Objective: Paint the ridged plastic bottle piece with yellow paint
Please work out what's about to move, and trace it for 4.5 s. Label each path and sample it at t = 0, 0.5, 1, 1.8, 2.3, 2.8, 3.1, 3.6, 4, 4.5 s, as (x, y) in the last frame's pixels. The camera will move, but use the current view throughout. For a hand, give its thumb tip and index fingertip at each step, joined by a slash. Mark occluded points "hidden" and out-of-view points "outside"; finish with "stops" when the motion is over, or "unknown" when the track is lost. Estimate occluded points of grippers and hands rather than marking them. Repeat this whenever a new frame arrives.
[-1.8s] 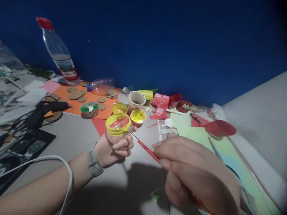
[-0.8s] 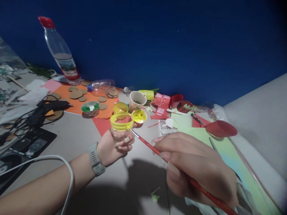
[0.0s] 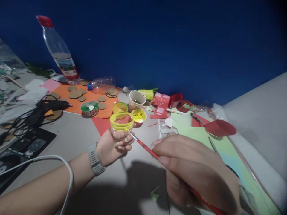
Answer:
red-handled paintbrush: (186, 165) (194, 160) (193, 153) (185, 123) (183, 112) (175, 114) stops
left hand: (128, 134)/(130, 127) (127, 133)/(129, 129) (127, 135)/(131, 127) (127, 135)/(127, 130) (127, 135)/(127, 130) (127, 138)/(135, 131) (128, 134)/(136, 131) (129, 137)/(135, 134) (132, 136)/(135, 135) (133, 135)/(133, 137)

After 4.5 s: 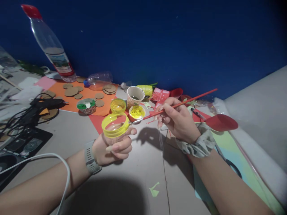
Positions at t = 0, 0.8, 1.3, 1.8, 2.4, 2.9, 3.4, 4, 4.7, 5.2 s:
clear ridged bottle piece with yellow rim: (116, 128) (116, 130) (115, 130) (116, 127) (114, 125) (115, 124) (115, 121) (115, 121) (115, 121) (114, 124)
red-handled paintbrush: (173, 107) (173, 106) (173, 106) (173, 110) (177, 109) (178, 109) (189, 112) (194, 132) (194, 138) (205, 117)
left hand: (130, 132)/(130, 134) (130, 132)/(131, 136) (129, 132)/(130, 137) (126, 138)/(131, 134) (125, 135)/(133, 129) (126, 133)/(131, 128) (124, 127)/(125, 124) (124, 126)/(120, 124) (124, 127)/(114, 129) (126, 130)/(125, 128)
right hand: (163, 104)/(165, 110) (163, 102)/(166, 109) (166, 101)/(168, 109) (164, 105)/(168, 113) (161, 106)/(165, 113) (161, 107)/(166, 114) (166, 107)/(169, 115) (171, 123)/(170, 132) (164, 129)/(166, 137) (194, 101)/(196, 115)

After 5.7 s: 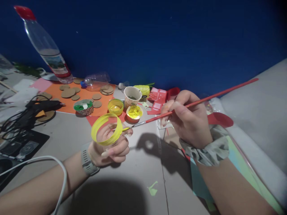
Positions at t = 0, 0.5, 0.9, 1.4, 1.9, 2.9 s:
clear ridged bottle piece with yellow rim: (108, 131) (108, 131) (109, 132) (109, 133) (109, 133) (113, 142)
red-handled paintbrush: (186, 107) (186, 111) (187, 108) (190, 107) (192, 105) (192, 104)
left hand: (123, 130)/(127, 136) (125, 134)/(134, 134) (124, 126)/(129, 135) (123, 128)/(128, 137) (121, 126)/(127, 139) (123, 126)/(130, 150)
right hand: (171, 101)/(178, 111) (165, 109)/(171, 115) (164, 108)/(171, 113) (165, 107)/(173, 112) (165, 104)/(173, 110) (172, 99)/(180, 106)

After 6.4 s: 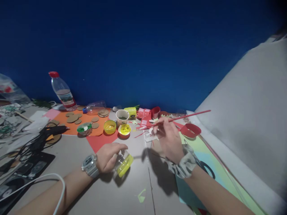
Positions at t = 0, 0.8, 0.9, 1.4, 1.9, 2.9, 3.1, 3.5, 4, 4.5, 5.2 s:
clear ridged bottle piece with yellow rim: (123, 163) (124, 158) (124, 158) (124, 159) (124, 160) (123, 163) (122, 163) (119, 166) (119, 168) (120, 167) (121, 165)
red-handled paintbrush: (173, 120) (140, 171) (136, 176) (139, 173) (140, 169) (142, 168) (142, 168) (148, 164) (150, 158) (153, 142) (160, 151)
left hand: (116, 159)/(126, 150) (120, 156)/(125, 148) (120, 155)/(124, 148) (121, 156)/(125, 148) (121, 157)/(125, 149) (119, 160)/(125, 151) (119, 160)/(125, 151) (115, 165)/(124, 155) (114, 168)/(125, 158) (114, 168)/(126, 157) (116, 165)/(126, 156)
right hand: (163, 119)/(157, 124) (138, 167)/(134, 172) (135, 172)/(132, 178) (137, 167)/(130, 173) (137, 162)/(132, 169) (140, 162)/(132, 166) (140, 163)/(131, 166) (143, 161)/(135, 165) (142, 158)/(136, 162) (140, 147)/(139, 155) (159, 136)/(160, 153)

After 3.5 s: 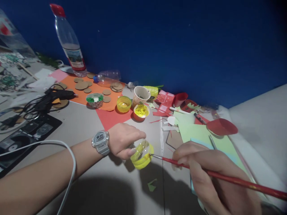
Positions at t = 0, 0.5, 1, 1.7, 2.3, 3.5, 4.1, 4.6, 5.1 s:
red-handled paintbrush: (209, 173) (213, 164) (219, 139) (271, 166) (246, 157) (229, 137) (226, 134) (228, 134) (238, 154)
right hand: (188, 161)/(183, 168) (186, 157)/(181, 163) (185, 140)/(182, 151) (273, 135)/(263, 170) (196, 152)/(199, 164) (182, 135)/(185, 145) (183, 133)/(186, 143) (184, 132)/(188, 143) (195, 143)/(203, 153)

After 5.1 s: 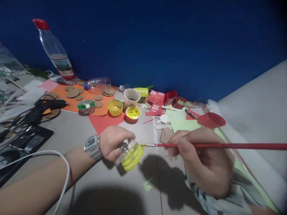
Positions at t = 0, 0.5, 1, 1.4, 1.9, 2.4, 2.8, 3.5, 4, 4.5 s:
red-handled paintbrush: (206, 146) (205, 149) (199, 167) (199, 167) (202, 157) (208, 136) (220, 138) (221, 150) (215, 144) (216, 140)
left hand: (124, 154)/(136, 143) (126, 156)/(135, 143) (127, 156)/(137, 142) (128, 156)/(137, 143) (127, 156)/(136, 143) (124, 160)/(136, 145) (120, 166)/(138, 143) (123, 165)/(140, 145) (122, 165)/(141, 144) (125, 165)/(139, 145)
right hand: (174, 139)/(179, 148) (169, 146)/(175, 154) (164, 159)/(169, 172) (163, 156)/(169, 169) (168, 150)/(173, 159) (169, 134)/(175, 146) (172, 134)/(179, 145) (181, 146)/(185, 159) (175, 140)/(179, 152) (175, 140)/(180, 152)

